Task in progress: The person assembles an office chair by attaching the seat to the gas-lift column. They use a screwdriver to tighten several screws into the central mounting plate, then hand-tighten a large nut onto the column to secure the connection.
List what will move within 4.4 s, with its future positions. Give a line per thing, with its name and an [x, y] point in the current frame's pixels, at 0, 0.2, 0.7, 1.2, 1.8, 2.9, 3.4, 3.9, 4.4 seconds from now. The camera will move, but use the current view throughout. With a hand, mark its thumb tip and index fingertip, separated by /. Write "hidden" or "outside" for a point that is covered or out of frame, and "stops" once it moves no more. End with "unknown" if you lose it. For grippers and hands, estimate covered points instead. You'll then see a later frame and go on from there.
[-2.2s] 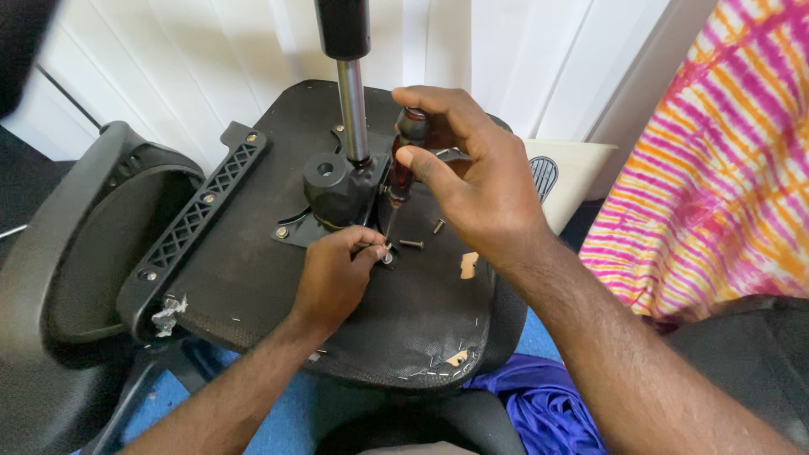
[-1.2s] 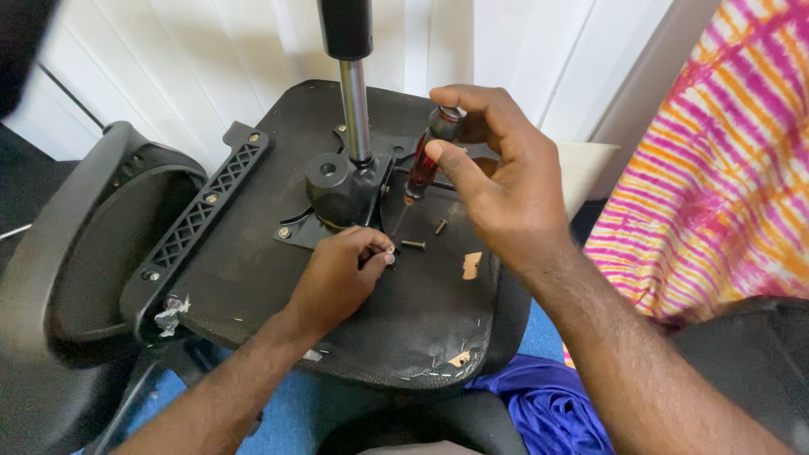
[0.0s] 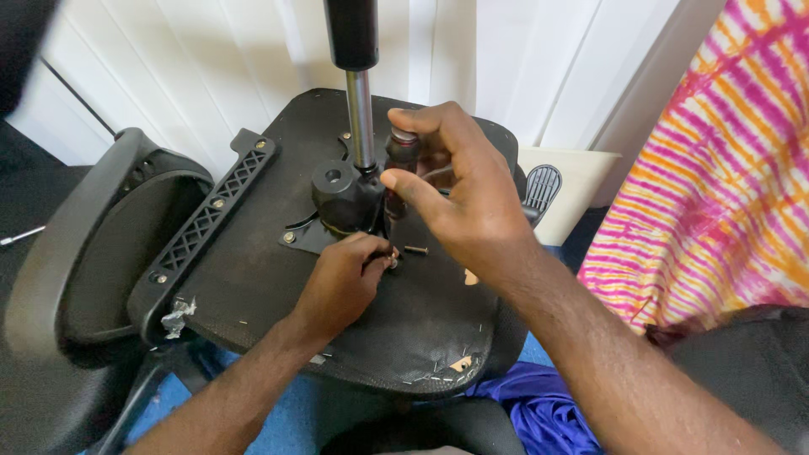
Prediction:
red and black screwdriver: [397, 190] [393, 189] [407, 208] [415, 188] [400, 188] [413, 188] [411, 196] [407, 192] [411, 201]
right hand: [390, 178]/[395, 118] [395, 181]/[397, 119] [392, 198]/[411, 142] [415, 168]/[442, 115] [409, 174]/[415, 123] [420, 181]/[444, 135] [410, 189]/[441, 144] [412, 186]/[433, 142] [411, 191]/[444, 146]

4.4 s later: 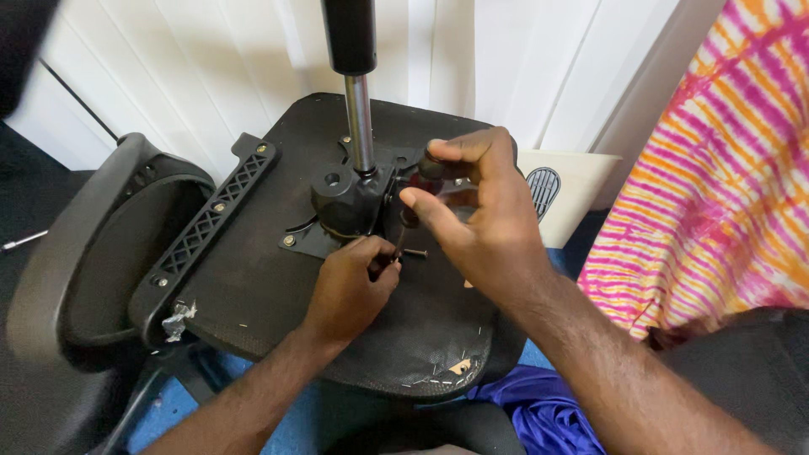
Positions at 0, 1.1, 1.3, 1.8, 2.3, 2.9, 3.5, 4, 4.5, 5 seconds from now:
left hand: [397, 265]/[393, 256] [403, 267]/[391, 256] [400, 264]/[392, 258] [397, 260]/[393, 255] [396, 258]/[393, 249] [405, 218]/[398, 193] [407, 209]/[425, 193] [418, 223]/[408, 205] [407, 217]/[424, 201] [412, 221]/[413, 198]
right hand: [413, 197]/[446, 151] [402, 197]/[428, 154] [399, 199]/[436, 156] [400, 197]/[429, 151] [381, 188]/[420, 143] [396, 184]/[425, 148] [420, 188]/[427, 140] [406, 191]/[444, 158] [412, 195]/[422, 149] [409, 182]/[439, 143]

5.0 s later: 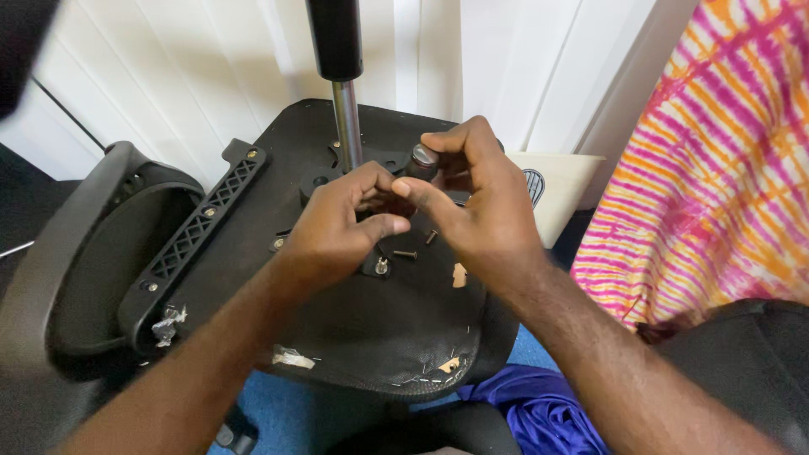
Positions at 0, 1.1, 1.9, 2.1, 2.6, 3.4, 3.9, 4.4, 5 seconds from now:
red and black screwdriver: [403, 203] [389, 196] [395, 204] [389, 197] [394, 202] [395, 202] [388, 209] [391, 201] [393, 202]
left hand: [405, 224]/[405, 202] [390, 210]/[397, 189] [402, 213]/[396, 195] [391, 213]/[405, 191] [388, 207]/[400, 188] [391, 213]/[404, 200] [397, 220]/[396, 183] [388, 215]/[404, 187] [394, 212]/[401, 185]
right hand: [401, 186]/[429, 147] [389, 182]/[394, 137] [382, 189]/[405, 147] [397, 188]/[390, 143] [391, 195]/[414, 158] [402, 187]/[389, 153] [370, 198]/[390, 158] [391, 197]/[384, 146] [387, 190]/[395, 149]

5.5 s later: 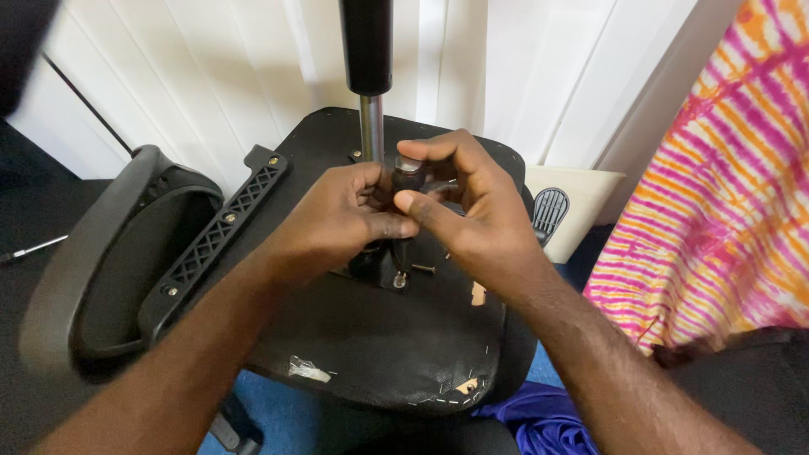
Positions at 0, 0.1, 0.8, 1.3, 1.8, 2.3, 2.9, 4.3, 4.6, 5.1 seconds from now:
red and black screwdriver: [403, 210] [406, 210] [409, 212] [410, 211] [407, 210] [406, 212] [400, 212] [413, 215] [419, 220] [412, 207]
left hand: [413, 225]/[414, 201] [409, 228]/[414, 204] [418, 223]/[411, 191] [415, 220]/[421, 191] [403, 219]/[420, 196] [411, 217]/[405, 182] [394, 214]/[404, 195] [412, 223]/[416, 200] [424, 229]/[410, 201] [411, 221]/[421, 197]
right hand: [400, 201]/[403, 156] [412, 203]/[404, 156] [398, 200]/[418, 163] [407, 201]/[418, 160] [413, 200]/[413, 159] [394, 205]/[423, 162] [408, 196]/[414, 164] [402, 203]/[411, 160] [399, 204]/[436, 172] [422, 201]/[419, 154]

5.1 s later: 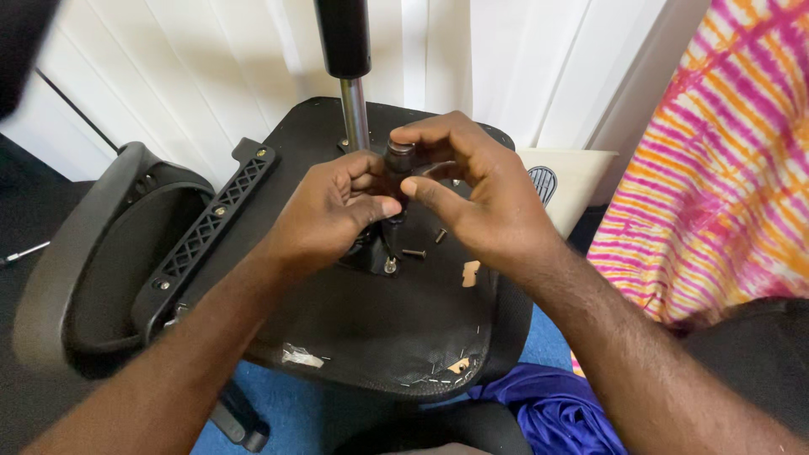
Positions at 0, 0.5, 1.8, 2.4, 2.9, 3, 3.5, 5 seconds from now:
red and black screwdriver: [396, 193] [392, 208] [396, 206] [399, 204] [402, 210] [400, 209] [397, 205] [406, 203]
left hand: [396, 208]/[405, 183] [399, 221]/[404, 192] [408, 220]/[394, 191] [398, 221]/[414, 198] [412, 224]/[400, 199] [410, 220]/[397, 193] [398, 220]/[395, 197] [403, 221]/[409, 207]
right hand: [404, 186]/[398, 138] [388, 196]/[413, 164] [385, 196]/[427, 166] [405, 195]/[410, 164] [378, 201]/[420, 162] [382, 199]/[413, 159] [409, 200]/[389, 151] [390, 196]/[428, 160]

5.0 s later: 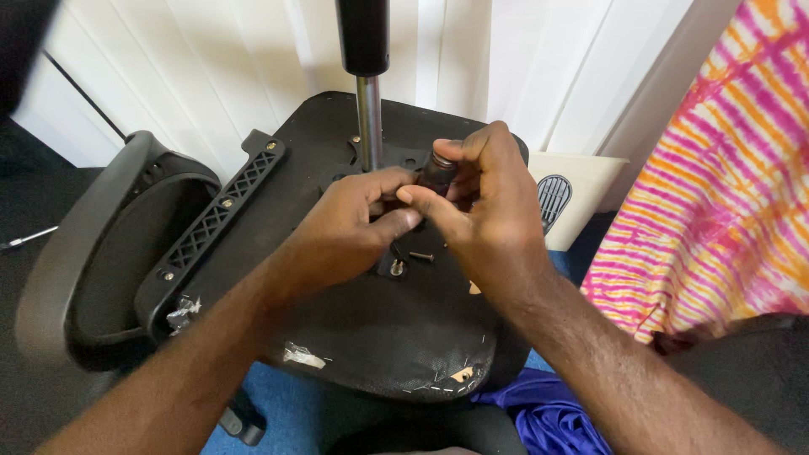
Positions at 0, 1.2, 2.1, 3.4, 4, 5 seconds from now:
red and black screwdriver: [422, 202] [414, 204] [418, 208] [410, 204] [400, 201] [405, 206]
left hand: [418, 220]/[424, 206] [421, 223]/[414, 202] [416, 224]/[424, 214] [413, 219]/[411, 191] stops
right hand: [407, 194]/[447, 159] [392, 191]/[438, 162] [403, 197]/[443, 162] [387, 194]/[426, 160] [399, 192]/[408, 157] [409, 195]/[397, 155]

